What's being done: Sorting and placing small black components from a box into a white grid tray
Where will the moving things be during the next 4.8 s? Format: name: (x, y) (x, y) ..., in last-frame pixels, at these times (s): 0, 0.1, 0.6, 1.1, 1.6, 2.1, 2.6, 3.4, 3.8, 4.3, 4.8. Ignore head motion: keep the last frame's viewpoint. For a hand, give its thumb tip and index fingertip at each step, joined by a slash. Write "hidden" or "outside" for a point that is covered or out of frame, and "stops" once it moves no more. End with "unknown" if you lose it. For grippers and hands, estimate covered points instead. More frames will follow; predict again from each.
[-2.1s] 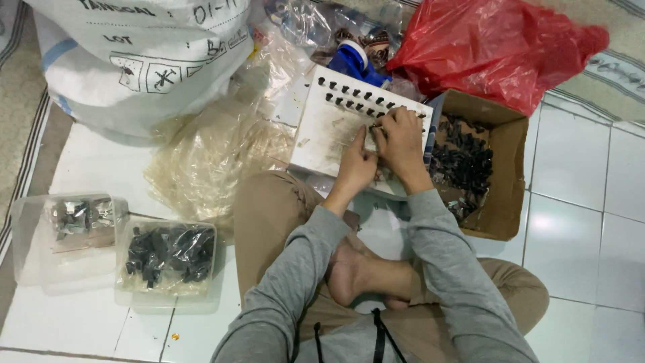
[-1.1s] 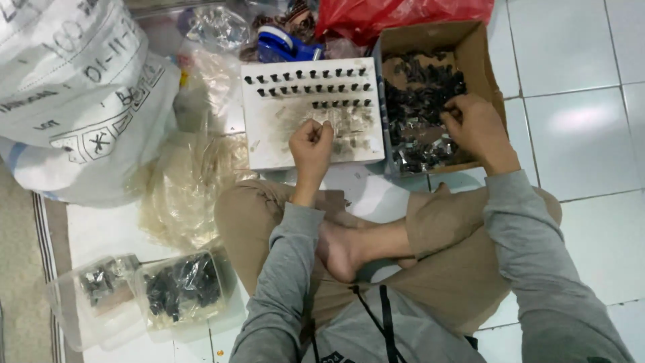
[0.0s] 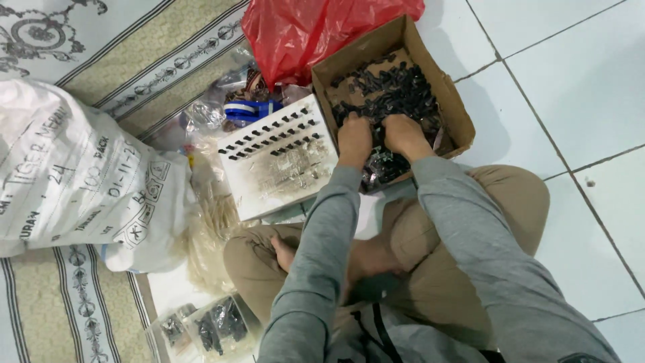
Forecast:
small black component: hidden hidden hidden hidden (360, 114) (371, 118) (385, 115) (373, 115) (319, 175) (324, 173) (328, 172)
left hand: (361, 130)/(362, 126) (361, 124)/(361, 125) (361, 117)/(358, 114) (375, 119)/(377, 111) (361, 114)/(368, 114) (370, 119)/(371, 115) (382, 117)/(386, 111) (366, 116)/(369, 113) (316, 179)/(318, 172) (317, 178)/(318, 171) (326, 177)/(325, 171)
right hand: (391, 132)/(386, 132) (388, 129)/(384, 132) (379, 122)/(379, 126) (387, 127)/(380, 113) (384, 115)/(382, 112) (385, 120)/(382, 113) (394, 117)/(396, 113) (393, 114)/(394, 106) (343, 161)/(341, 152) (330, 171)/(327, 167) (332, 173)/(328, 170)

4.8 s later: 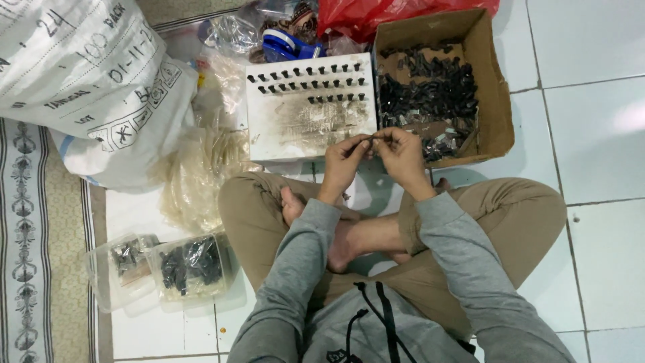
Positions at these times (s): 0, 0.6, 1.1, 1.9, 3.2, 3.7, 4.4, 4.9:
small black component: (370, 138) (359, 127) (299, 97) stops
left hand: (369, 143)/(370, 136) (354, 131)/(355, 122) (297, 122)/(286, 102) (303, 121)/(294, 103) (408, 131)/(411, 129) (406, 125)/(406, 122) (406, 109)/(406, 107) (409, 109)/(408, 105)
right hand: (377, 141)/(374, 135) (359, 129)/(361, 125) (300, 100)/(296, 97) (300, 105)/(298, 100) (435, 144)/(438, 139) (434, 129)/(432, 125) (429, 115)/(425, 112) (424, 109)/(426, 111)

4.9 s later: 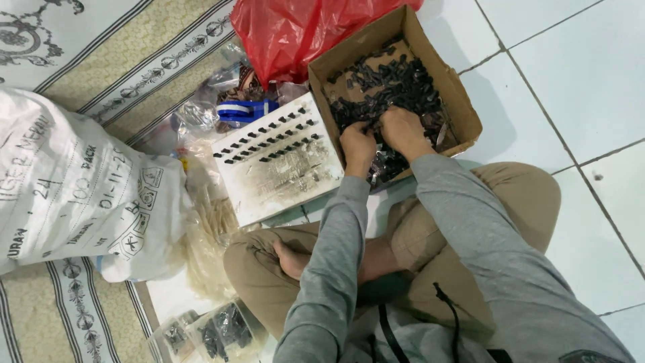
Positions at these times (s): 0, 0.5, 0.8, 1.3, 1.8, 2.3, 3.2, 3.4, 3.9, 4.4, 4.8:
small black component: hidden (372, 120) (334, 181) (334, 190) (336, 190) (338, 191) (265, 174) (251, 171) (257, 167) stops
left hand: (369, 128)/(368, 123) (373, 127)/(374, 119) (327, 187)/(329, 180) (327, 198)/(329, 191) (328, 198)/(329, 190) (332, 197)/(331, 191) (240, 205)/(225, 191) (252, 204)/(234, 188) (261, 194)/(244, 177) (257, 197)/(244, 179) (262, 194)/(251, 187)
right hand: (384, 123)/(388, 123) (385, 105)/(383, 102) (368, 155)/(365, 156) (339, 191)/(338, 189) (335, 193)/(333, 192) (335, 196)/(333, 196) (259, 183)/(258, 178) (246, 177)/(244, 174) (254, 174)/(253, 170) (255, 174)/(250, 171) (295, 157)/(288, 149)

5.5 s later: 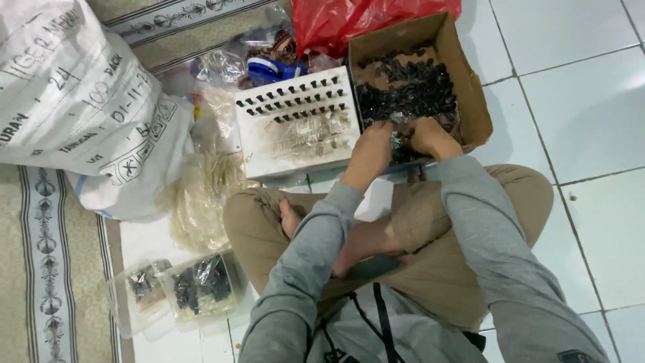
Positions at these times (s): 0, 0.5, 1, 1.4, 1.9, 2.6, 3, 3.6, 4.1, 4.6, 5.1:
left hand: (387, 144)/(389, 130) (392, 134)/(389, 133) (395, 119)/(402, 118) (389, 120)/(387, 97) (389, 126)/(387, 105) (389, 128)/(389, 106) (391, 126)/(390, 106) (394, 123)/(394, 101) (393, 123)/(391, 108) (392, 113)/(397, 97) (389, 118)/(391, 120)
right hand: (412, 140)/(407, 137) (411, 132)/(412, 130) (424, 124)/(416, 120) (426, 114)/(421, 98) (409, 106)/(406, 105) (409, 109)/(409, 111) (407, 117)/(409, 108) (407, 101)/(407, 96) (413, 103)/(412, 93) (407, 106)/(397, 99) (403, 113)/(398, 110)

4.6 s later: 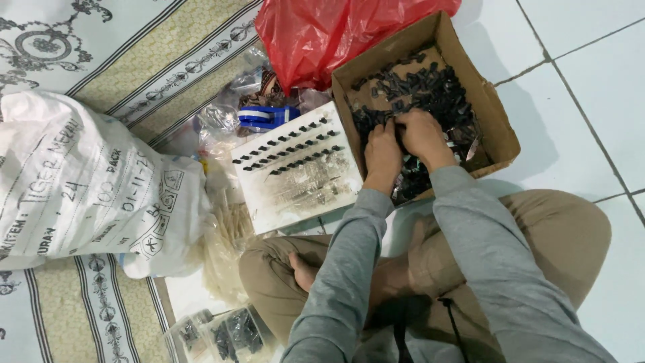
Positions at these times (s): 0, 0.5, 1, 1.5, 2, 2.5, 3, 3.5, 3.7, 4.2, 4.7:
small black component: hidden hidden hidden (330, 211) (328, 219) (331, 219) (325, 211) (281, 200) (252, 191) (258, 182) (260, 181)
left hand: (388, 141)/(391, 121) (387, 143)/(391, 145) (390, 136)/(391, 132) (328, 215)/(329, 206) (326, 220)/(326, 214) (329, 222)/(330, 217) (324, 218)/(322, 211) (266, 216)/(256, 199) (264, 215)/(245, 197) (267, 209)/(252, 190) (269, 211)/(253, 190)
right hand: (405, 128)/(393, 122) (403, 134)/(398, 130) (404, 126)/(404, 125) (347, 201)/(345, 198) (335, 218)/(334, 216) (338, 220)/(335, 218) (332, 213)/(328, 206) (284, 199)/(280, 194) (256, 190)/(253, 188) (262, 183)/(260, 179) (266, 185)/(259, 176)

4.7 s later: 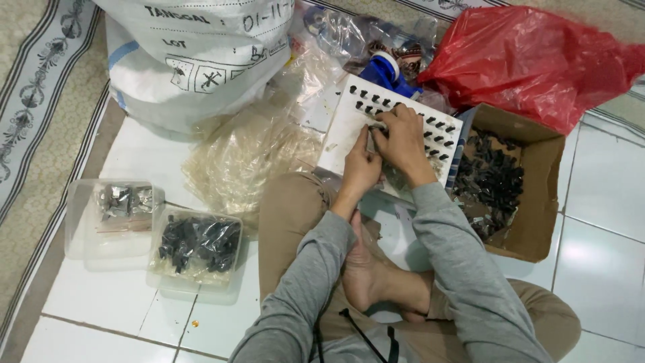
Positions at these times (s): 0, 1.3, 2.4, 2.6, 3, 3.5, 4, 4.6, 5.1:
left hand: (377, 158)/(369, 128) (365, 136)/(367, 131) (373, 151)/(364, 130) stops
right hand: (376, 133)/(378, 121) (372, 138)/(368, 133) (371, 130)/(376, 125) stops

